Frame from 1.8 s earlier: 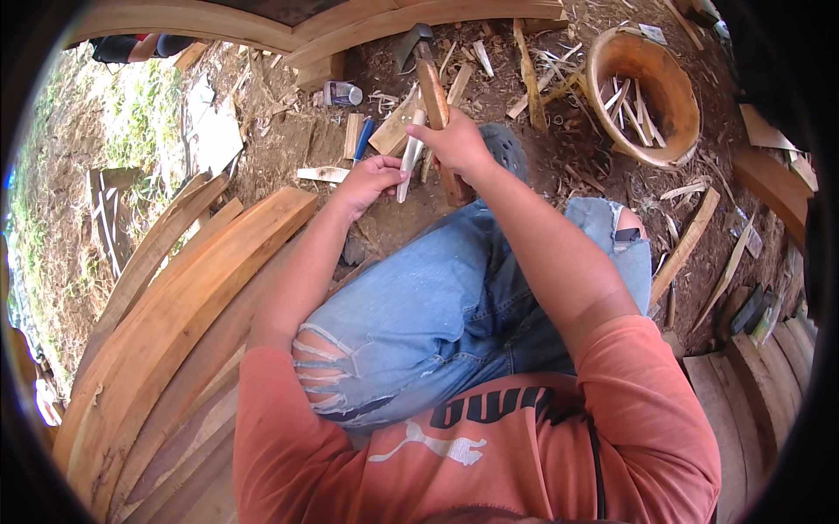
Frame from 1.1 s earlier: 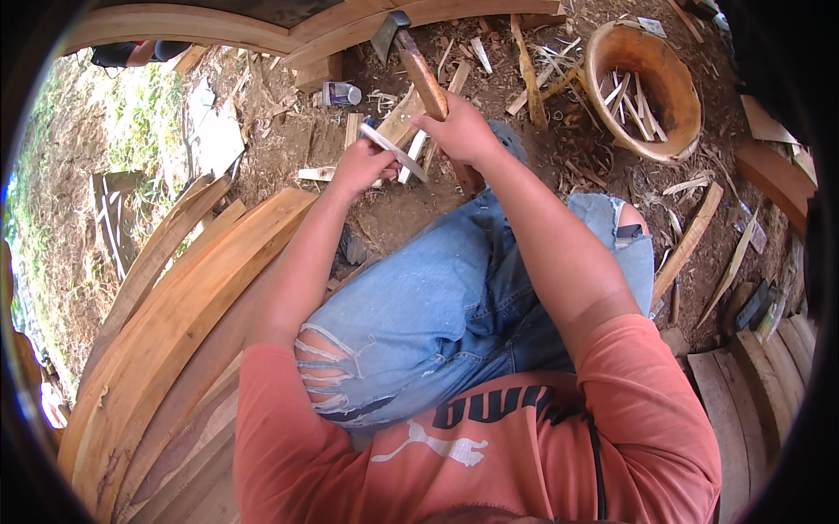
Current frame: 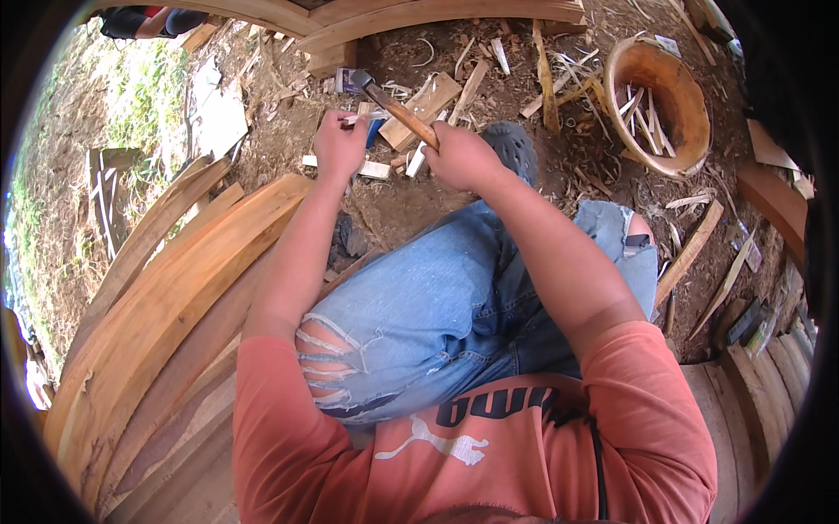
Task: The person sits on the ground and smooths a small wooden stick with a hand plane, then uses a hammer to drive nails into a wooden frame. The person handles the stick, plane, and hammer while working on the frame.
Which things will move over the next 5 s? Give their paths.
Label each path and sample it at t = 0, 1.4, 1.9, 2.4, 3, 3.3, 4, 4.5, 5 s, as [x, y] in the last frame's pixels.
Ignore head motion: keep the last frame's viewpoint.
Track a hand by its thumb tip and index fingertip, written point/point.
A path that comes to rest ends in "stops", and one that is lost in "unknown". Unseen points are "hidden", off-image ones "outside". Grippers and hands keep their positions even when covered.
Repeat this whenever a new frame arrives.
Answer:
wooden-handled adze (hammer-like tool): [408, 119] [397, 125] [395, 124] [406, 128] [423, 103] [423, 121] [430, 116] [426, 117] [405, 114]
small pale wooden stick: [367, 118] [363, 119] [361, 116] [365, 116] [384, 106] [388, 104] [375, 108] stops
left hand: [362, 119]/[351, 119] [358, 118]/[352, 119] [357, 116]/[352, 116] [358, 115]/[353, 114] [374, 97]/[372, 98] [379, 100]/[377, 98] [366, 104]/[361, 100] stops
right hand: [427, 151]/[440, 146] [418, 156]/[432, 147] [417, 157]/[429, 151] [427, 157]/[440, 151] [432, 135]/[447, 129] [436, 152]/[451, 146] [436, 143]/[450, 138] [435, 146]/[448, 141] [421, 146]/[433, 139]

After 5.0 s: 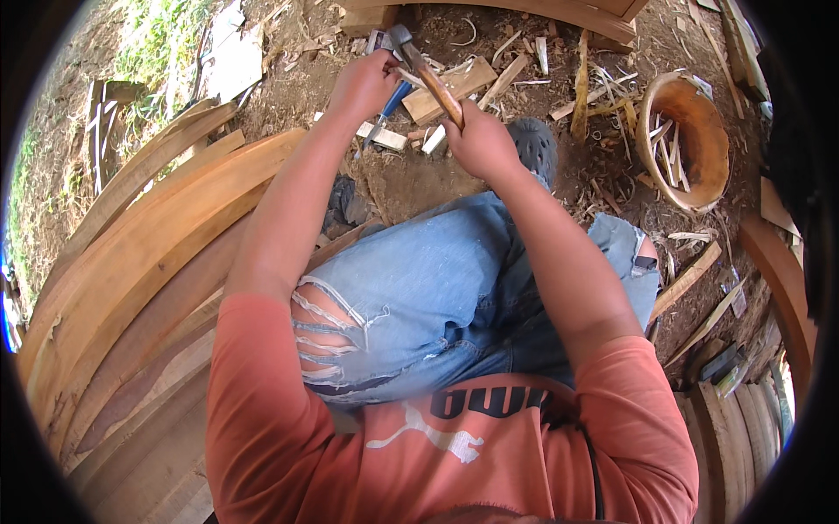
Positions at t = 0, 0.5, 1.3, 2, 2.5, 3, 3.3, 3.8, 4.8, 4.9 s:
wooden-handled adze (hammer-like tool): [438, 89] [436, 88] [457, 90] [437, 93] [460, 94] [436, 93] [438, 97] [457, 88] [439, 84] [442, 99]
right hand: [448, 125]/[461, 120] [446, 126]/[460, 122] [462, 121]/[474, 119] [449, 128]/[461, 125] [465, 125]/[477, 123] [449, 130]/[461, 127] [451, 131]/[463, 127] [464, 124]/[476, 121] [448, 123]/[460, 119] [451, 133]/[464, 131]

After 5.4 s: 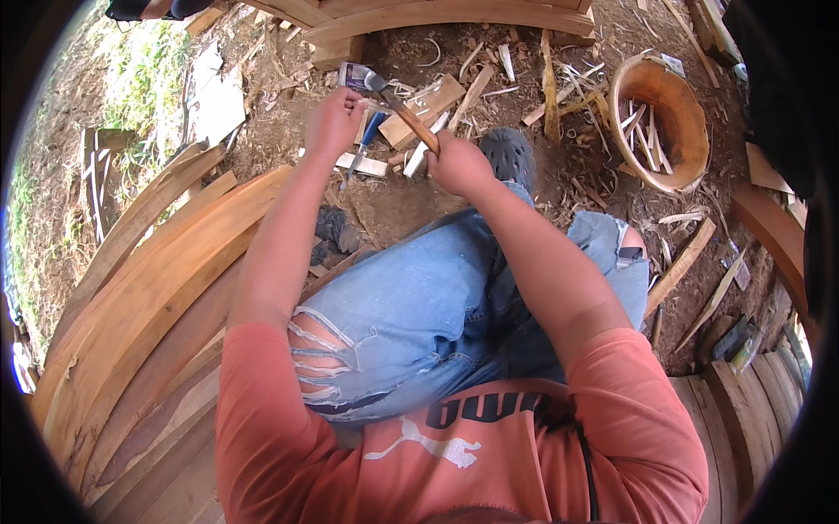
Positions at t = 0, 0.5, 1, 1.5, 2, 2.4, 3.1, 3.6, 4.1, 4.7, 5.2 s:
wooden-handled adze (hammer-like tool): [413, 122] [417, 114] [413, 108] [406, 114] [415, 111] [407, 109] [416, 120] [413, 115] [415, 99] [420, 112] [407, 104]
right hand: [429, 154]/[441, 147] [432, 150]/[442, 145] [428, 143]/[439, 137] [427, 152]/[439, 148] [429, 146]/[440, 140] [425, 144]/[436, 137] [435, 150]/[447, 145] [432, 147]/[442, 141] [432, 136]/[440, 129] [433, 146]/[444, 141] [424, 141]/[438, 134]

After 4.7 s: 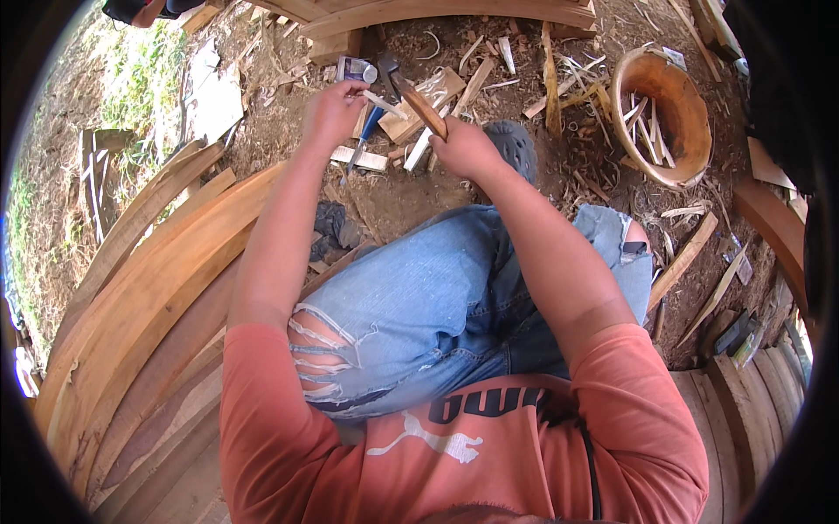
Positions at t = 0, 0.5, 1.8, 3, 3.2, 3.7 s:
wooden-handled adze (hammer-like tool): [419, 106] [406, 98] [402, 108] [402, 104] [424, 115] [420, 107]
left hand: [366, 98]/[365, 86] [365, 94]/[358, 91] [357, 101]/[351, 99] stops

